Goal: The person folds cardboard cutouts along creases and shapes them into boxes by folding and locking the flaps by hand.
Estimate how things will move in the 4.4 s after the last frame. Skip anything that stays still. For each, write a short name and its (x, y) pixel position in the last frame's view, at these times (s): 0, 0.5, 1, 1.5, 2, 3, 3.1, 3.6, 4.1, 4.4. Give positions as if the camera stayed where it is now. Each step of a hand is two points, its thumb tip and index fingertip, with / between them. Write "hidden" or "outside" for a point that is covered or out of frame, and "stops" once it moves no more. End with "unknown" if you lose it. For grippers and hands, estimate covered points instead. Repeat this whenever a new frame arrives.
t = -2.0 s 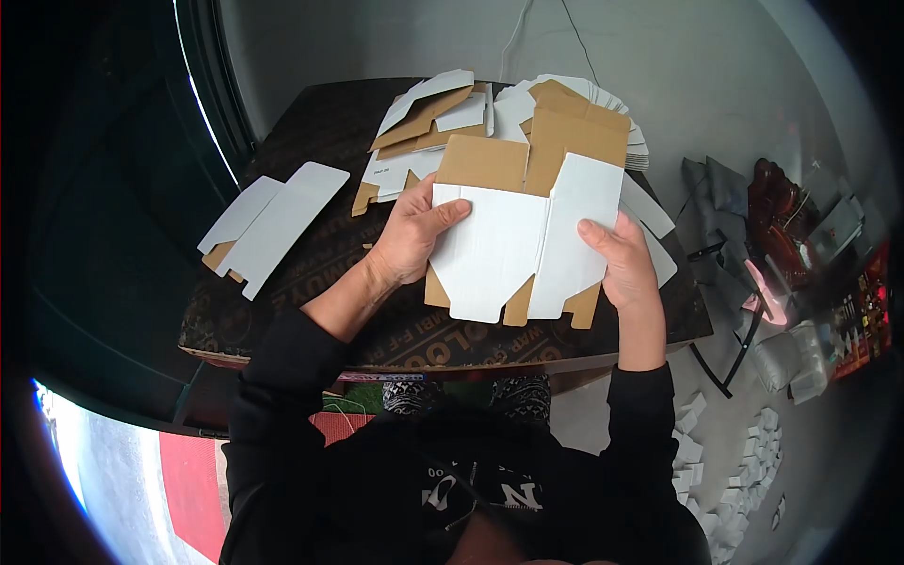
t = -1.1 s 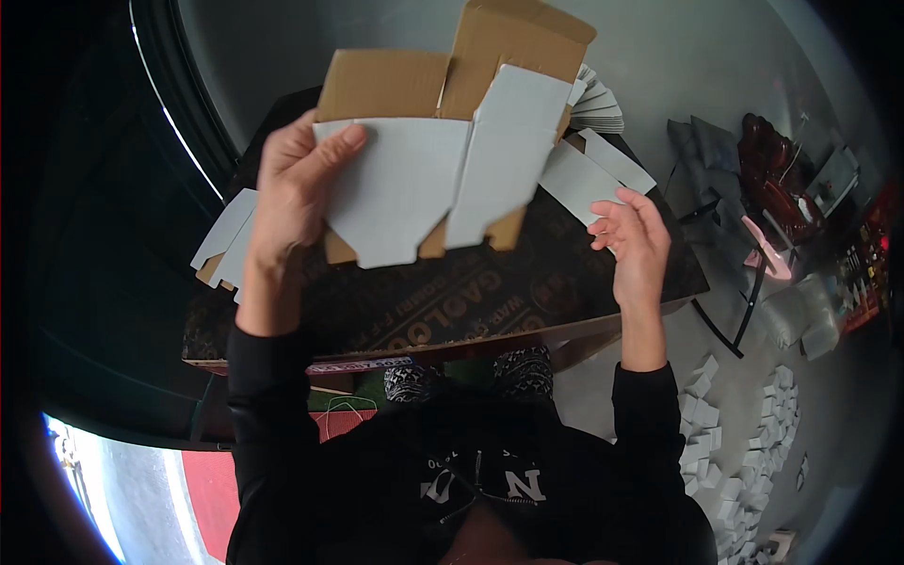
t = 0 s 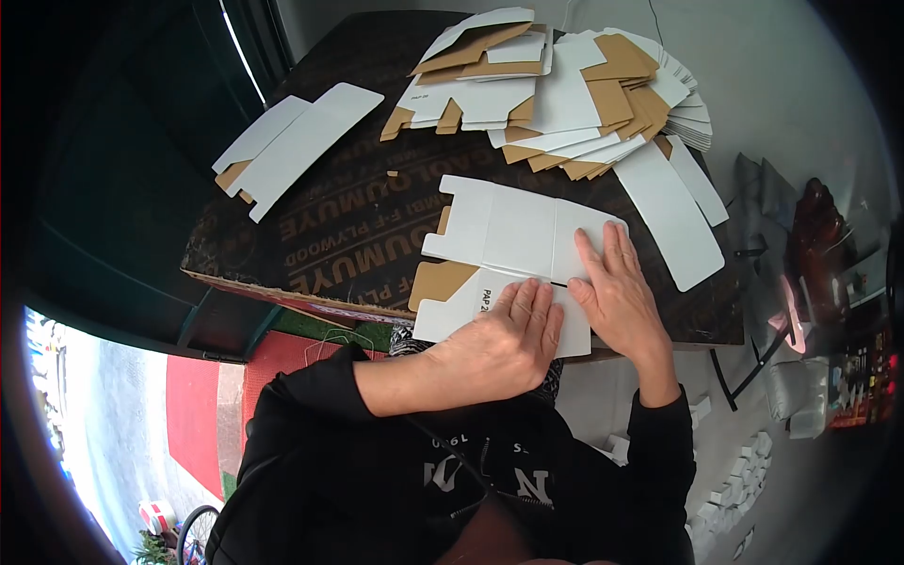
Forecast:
white and brown cardboard box cutout: (511, 266) (525, 259) (520, 256) (529, 260) (523, 263) (530, 261) (529, 259) (590, 203) (581, 101) (564, 128)
left hand: (533, 331)/(548, 302) (540, 319)/(552, 291) (532, 366)/(542, 295) (503, 347)/(530, 230) unknown
right hand: (574, 282)/(587, 237) (565, 302)/(574, 263) (547, 274)/(561, 231) (541, 279)/(560, 230) (567, 243)/(603, 210) (516, 338)/(555, 269) (518, 338)/(556, 269) (646, 256)/(645, 234) (692, 105)/(654, 95) (691, 109)/(649, 94)

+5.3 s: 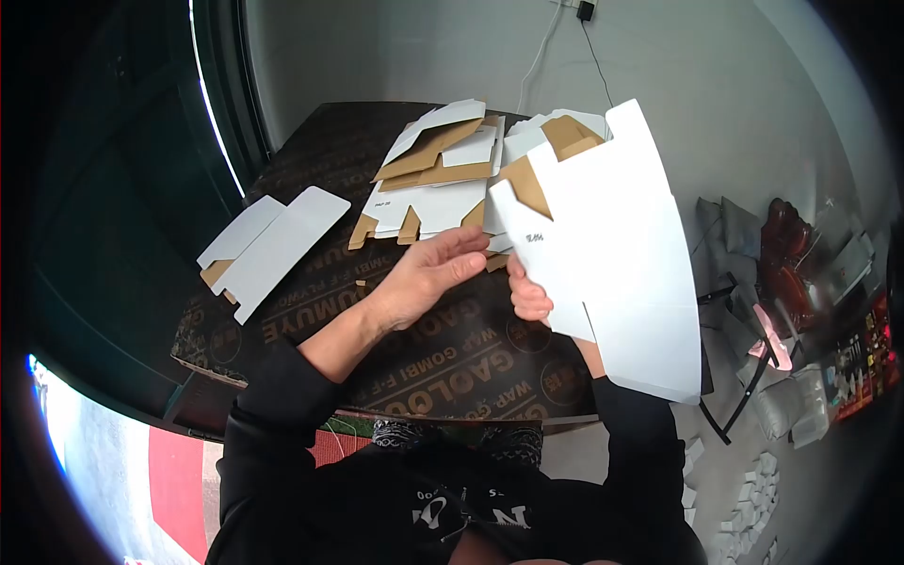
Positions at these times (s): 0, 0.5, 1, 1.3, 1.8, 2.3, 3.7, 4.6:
white and brown cardboard box cutout: (600, 247) (535, 261) (514, 241) (513, 248) (522, 271) (535, 276) (533, 364) (528, 334)
left hand: (475, 253)/(486, 235) (440, 218)/(448, 215) (424, 205)/(410, 171) (469, 270)/(443, 173) (477, 303)/(462, 193) (490, 309)/(459, 151) (502, 369)/(462, 246) (500, 363)/(489, 266)
right hand: (561, 233)/(522, 256) (590, 218)/(538, 251) (597, 225)/(602, 193) (567, 249)/(581, 212) (577, 274)/(580, 228) (596, 262)/(604, 223) (536, 377)/(548, 373) (511, 353)/(517, 354)

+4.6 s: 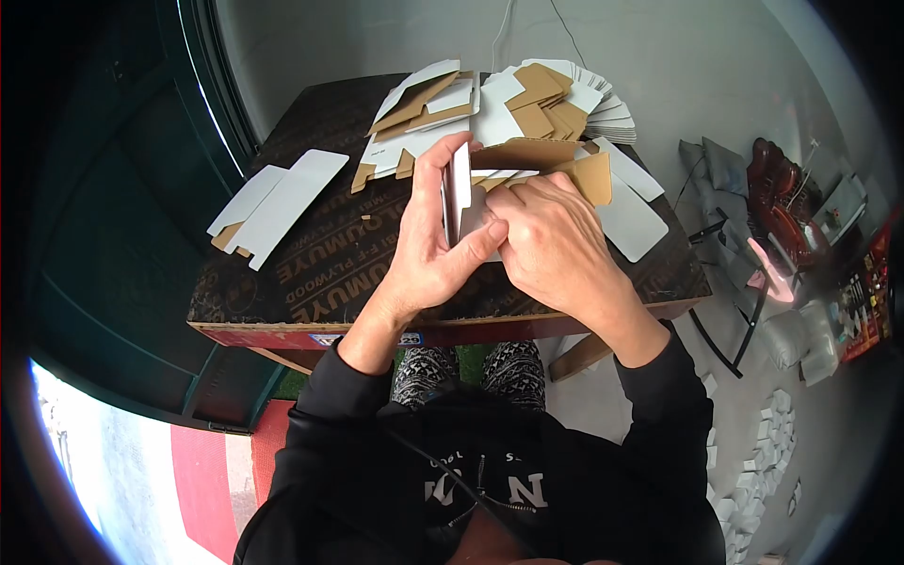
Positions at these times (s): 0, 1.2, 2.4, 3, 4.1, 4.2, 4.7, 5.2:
white and brown cardboard box cutout: (516, 195) (543, 214) (481, 160) (475, 162) (459, 151) stops
left hand: (495, 216)/(474, 138) (484, 211)/(501, 215) (478, 167)/(478, 184) (471, 182)/(454, 206) (454, 145)/(448, 133) (458, 153)/(447, 138) (480, 173)/(475, 173) (469, 172)/(467, 173)
right hand: (505, 221)/(511, 222) (636, 193)/(608, 152) (501, 154)/(528, 158) (495, 165)/(520, 163) (540, 166)/(538, 166) (534, 164)/(535, 165) (502, 170)/(522, 172) (526, 153)/(531, 161)

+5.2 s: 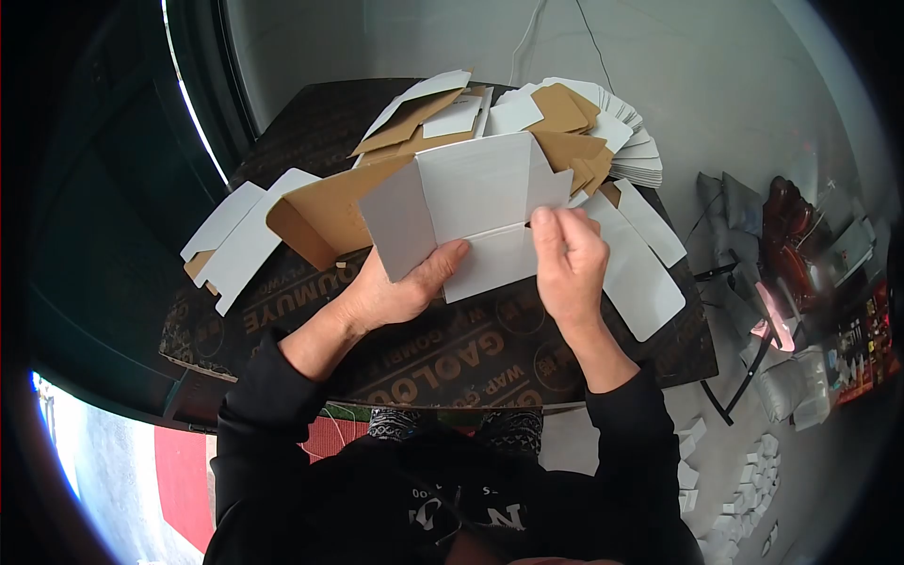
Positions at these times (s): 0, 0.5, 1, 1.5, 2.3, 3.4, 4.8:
white and brown cardboard box cutout: (452, 215) (466, 230) (482, 254) (491, 214) (483, 213) (456, 192) (460, 184)
left hand: (458, 245)/(457, 242) (470, 286)/(475, 274) (476, 306)/(480, 279) (431, 302)/(474, 230) (474, 256)/(475, 290) (390, 190)/(420, 181) (449, 237)/(456, 225)
right hand: (535, 219)/(541, 228) (599, 212)/(602, 203) (560, 221)/(562, 248) (560, 222)/(566, 256) (518, 234)/(533, 228) (568, 219)/(563, 210) (550, 237)/(569, 180)

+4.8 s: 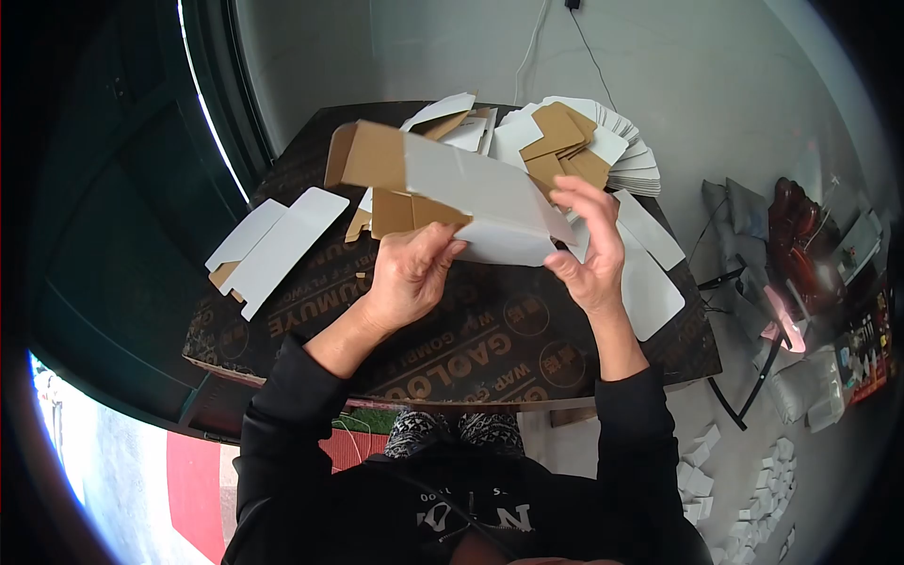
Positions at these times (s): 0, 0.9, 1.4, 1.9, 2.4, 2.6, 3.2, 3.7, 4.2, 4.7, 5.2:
white and brown cardboard box cutout: (466, 198) (497, 185) (491, 207) (484, 214) (491, 217) (491, 218) (494, 221) (481, 256) (496, 218) (514, 235) (509, 237)
left hand: (457, 244)/(464, 233) (419, 197)/(389, 174) (438, 217)/(442, 210) (449, 227)/(450, 217) (454, 238)/(456, 222) (455, 235)/(456, 223) (428, 206)/(424, 202) (507, 241)/(493, 225) (469, 129)/(457, 168) (467, 167)/(484, 198) (434, 164)/(467, 194)
right hand: (545, 240)/(561, 190) (579, 206)/(562, 202) (559, 220)/(544, 215) (552, 230)/(539, 221) (560, 226)/(545, 220) (562, 223)/(546, 219) (584, 202)/(550, 209) (564, 214)/(535, 228) (640, 217)/(601, 198) (535, 358)/(537, 300) (500, 230)/(535, 251)

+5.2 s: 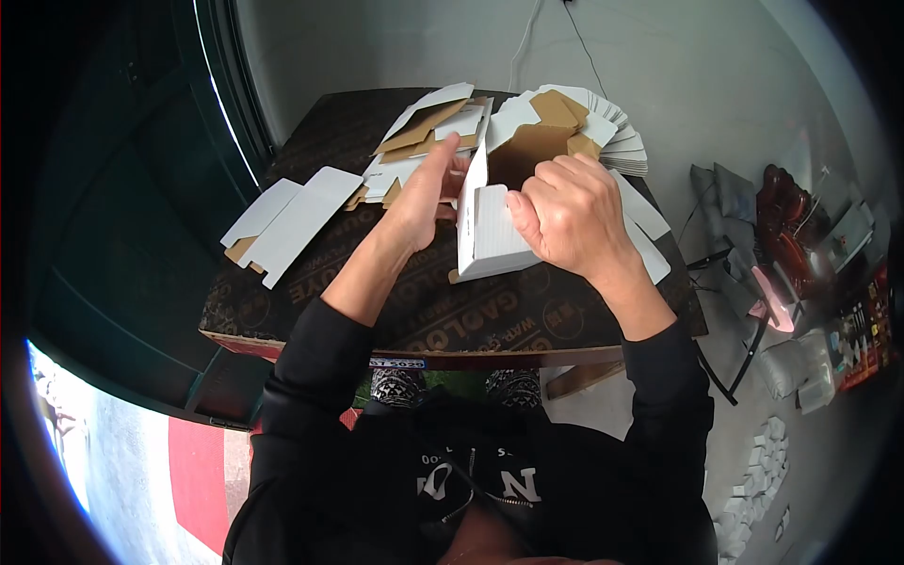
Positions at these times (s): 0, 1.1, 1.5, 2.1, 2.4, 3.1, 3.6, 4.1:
white and brown cardboard box cutout: (520, 201) (516, 211) (515, 209) (512, 212) (511, 215) (514, 219) (528, 231) (515, 218)
left hand: (455, 141)/(481, 167) (498, 191)/(472, 143) (496, 206)/(482, 159) (495, 199)/(481, 170) (494, 203)/(481, 172) (498, 212)/(467, 151) (523, 264)/(490, 161) (507, 240)/(472, 151)
right hand: (515, 192)/(543, 209) (511, 188)/(521, 182) (506, 181)/(513, 155) (552, 160)/(552, 149) (543, 173)/(534, 166) (544, 180)/(541, 164) (531, 209)/(540, 190) (568, 174)/(564, 138)

